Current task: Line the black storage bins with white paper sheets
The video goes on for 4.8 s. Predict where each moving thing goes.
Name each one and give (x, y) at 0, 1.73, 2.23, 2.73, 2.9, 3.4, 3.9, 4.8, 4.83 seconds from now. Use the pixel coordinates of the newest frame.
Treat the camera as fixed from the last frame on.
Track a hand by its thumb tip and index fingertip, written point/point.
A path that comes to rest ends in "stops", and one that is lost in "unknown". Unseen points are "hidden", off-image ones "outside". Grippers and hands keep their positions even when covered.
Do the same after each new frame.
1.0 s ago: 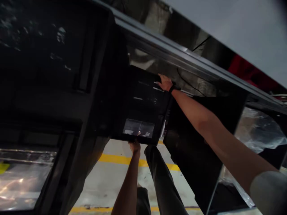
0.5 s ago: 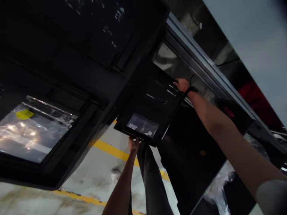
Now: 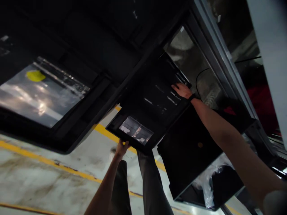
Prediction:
black storage bin with lid flaps: (148, 107) (148, 111) (149, 115) (151, 111) (150, 111) (150, 113) (144, 120) (147, 115) (147, 114)
left hand: (129, 140)/(126, 139) (135, 99)/(135, 98) (133, 102)/(132, 102) (137, 103)/(138, 98) (144, 114)/(148, 112) (150, 119)/(148, 119) (117, 151)/(109, 148) (117, 154)/(109, 150) (119, 151)/(117, 147)

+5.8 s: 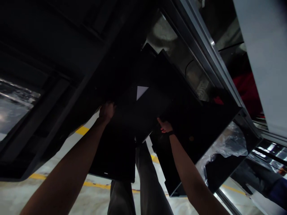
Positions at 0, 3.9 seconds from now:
black storage bin with lid flaps: (137, 113) (145, 122)
white paper sheet: (141, 92) (137, 120)
right hand: (158, 118)/(159, 124) (151, 122)/(153, 118)

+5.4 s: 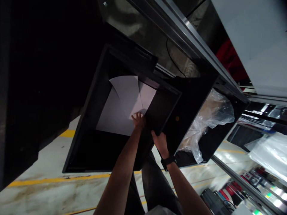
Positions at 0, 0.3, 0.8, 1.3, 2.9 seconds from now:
black storage bin with lid flaps: hidden (123, 112) (129, 109) (125, 118) (123, 120)
white paper sheet: (126, 99) (124, 99) (121, 96) (123, 104) (121, 103)
left hand: (145, 118)/(145, 116) (139, 117)/(146, 116) (137, 113)/(140, 112) (149, 120)/(149, 116) (85, 116)/(70, 107)

